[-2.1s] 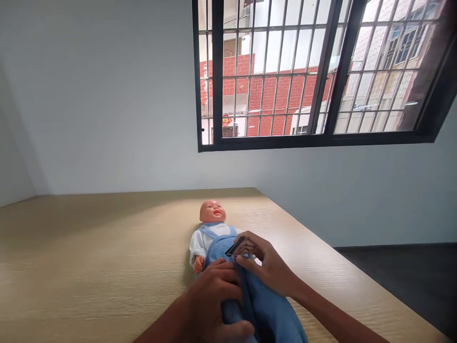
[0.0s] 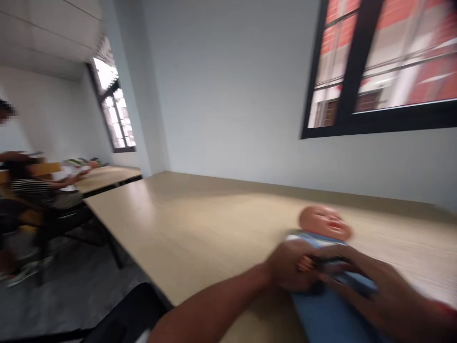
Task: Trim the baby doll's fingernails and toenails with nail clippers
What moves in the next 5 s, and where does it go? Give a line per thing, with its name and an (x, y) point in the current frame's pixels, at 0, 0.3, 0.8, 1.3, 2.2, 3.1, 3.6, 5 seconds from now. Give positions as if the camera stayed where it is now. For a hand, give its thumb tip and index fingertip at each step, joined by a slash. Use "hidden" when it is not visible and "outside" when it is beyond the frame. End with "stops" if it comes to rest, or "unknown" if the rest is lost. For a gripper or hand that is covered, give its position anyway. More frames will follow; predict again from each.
baby doll in blue overalls: (336, 291) (368, 330) (376, 337) (379, 339) (380, 342) (376, 341) stops
metal nail clippers: hidden (339, 260) (337, 264) (341, 261) (336, 262) (332, 270) (327, 271) (329, 279)
left hand: (335, 280)/(326, 267) (335, 269)/(314, 268) (341, 275)/(315, 268) (341, 271)/(317, 268) (339, 269)/(319, 269) (335, 272)/(314, 269) (333, 271)/(310, 267) (318, 269)/(314, 268)

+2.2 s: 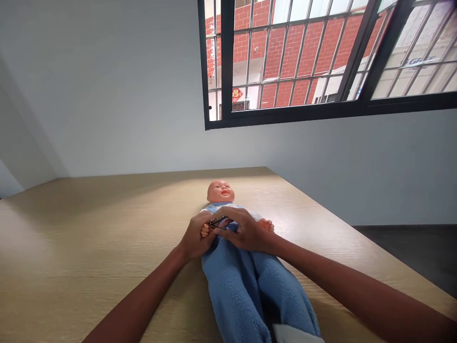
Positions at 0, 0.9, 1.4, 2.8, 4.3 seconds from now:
metal nail clippers: (218, 223) (217, 230) (214, 232) (214, 238) (213, 240)
right hand: (216, 231)/(212, 223) (218, 238)/(213, 234) (217, 237)/(217, 239) (217, 242)/(221, 245) (215, 245)/(223, 248)

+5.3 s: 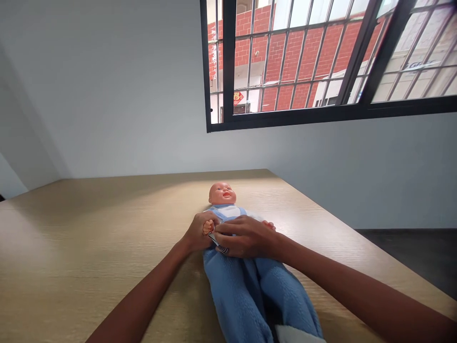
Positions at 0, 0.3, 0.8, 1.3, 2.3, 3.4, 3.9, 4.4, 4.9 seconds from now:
baby doll in blue overalls: (241, 265) (241, 264) (241, 264) (242, 259) (242, 254) stops
metal nail clippers: (218, 243) (218, 242) (220, 239) (221, 221) (242, 176) (233, 192) stops
left hand: (220, 235)/(218, 232) (219, 236)/(216, 232) (220, 236)/(218, 234) (222, 244)/(226, 229) (223, 233)/(217, 232) stops
right hand: (220, 242)/(223, 244) (220, 239)/(224, 244) (219, 242)/(222, 236) (219, 231)/(225, 225) (233, 183)/(236, 174) (234, 192)/(230, 194) (236, 193)/(233, 193) (238, 191)/(233, 191) (240, 194)/(233, 194)

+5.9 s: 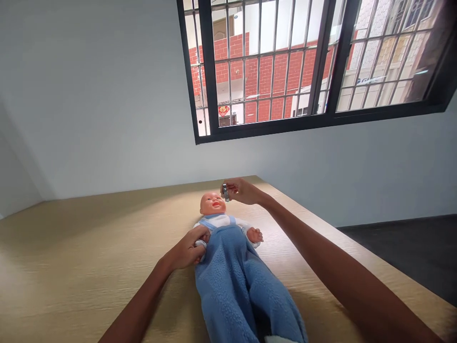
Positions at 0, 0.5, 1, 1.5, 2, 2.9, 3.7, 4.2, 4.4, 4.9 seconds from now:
metal nail clippers: (225, 191) (241, 208) (265, 210) (262, 217) (260, 216) (258, 219) (270, 226) (259, 234) stops
left hand: (200, 252)/(206, 244) (211, 246)/(206, 245) (247, 243)/(251, 232) (255, 231)/(257, 235) (255, 232)/(255, 237) (254, 231)/(252, 237) (257, 231)/(258, 236) (254, 231)/(256, 235) stops
right hand: (227, 194)/(227, 196) (246, 209)/(241, 212) (262, 204)/(267, 209) (268, 210)/(260, 211) (262, 223)/(257, 208) (258, 227)/(252, 216) (265, 230)/(269, 224) (263, 234)/(264, 236) (259, 233)/(261, 238) (258, 232)/(260, 235)

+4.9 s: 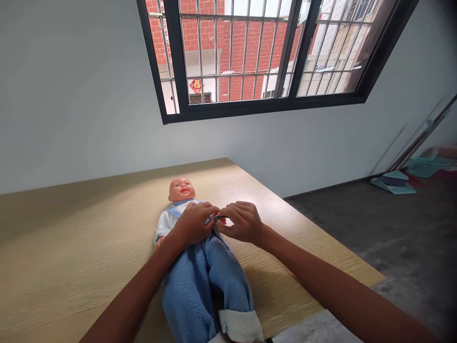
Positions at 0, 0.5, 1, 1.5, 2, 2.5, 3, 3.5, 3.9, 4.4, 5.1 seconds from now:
metal nail clippers: (218, 218) (220, 218) (219, 217) (220, 218) (220, 220) (220, 220) (230, 211) (221, 218) (220, 223) (218, 224) (231, 218)
right hand: (220, 217)/(221, 220) (222, 216)/(219, 217) (223, 217)/(218, 217) (224, 217)/(217, 217) (224, 218)/(221, 221) (224, 217)/(217, 220) (225, 211)/(226, 210) (225, 218)/(218, 217) (222, 220)/(220, 223) (220, 222)/(221, 224) (228, 215)/(231, 218)

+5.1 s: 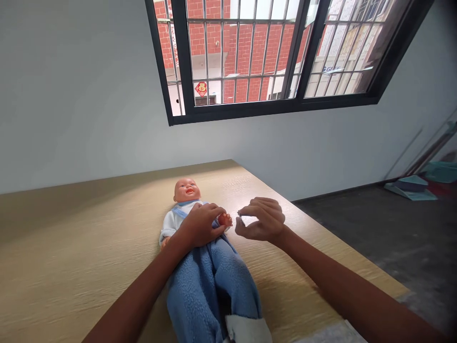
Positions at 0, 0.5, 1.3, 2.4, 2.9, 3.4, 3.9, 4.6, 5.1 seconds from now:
metal nail clippers: (239, 218) (225, 228) (226, 232) (226, 229) (224, 227) (235, 221) (238, 206) (235, 208) (236, 211)
left hand: (226, 224)/(227, 218) (221, 226)/(226, 218) (224, 225)/(227, 217) (222, 226)/(224, 222) (223, 226)/(224, 221) (226, 224)/(225, 220) (225, 223)/(225, 218) (222, 214)/(223, 207) (222, 215)/(223, 209)
right hand: (236, 215)/(239, 218) (227, 224)/(227, 227) (225, 231)/(232, 233) (227, 223)/(230, 230) (227, 224)/(223, 226) (233, 222)/(232, 222) (233, 204)/(232, 210) (233, 209)/(233, 206) (236, 206)/(234, 207)

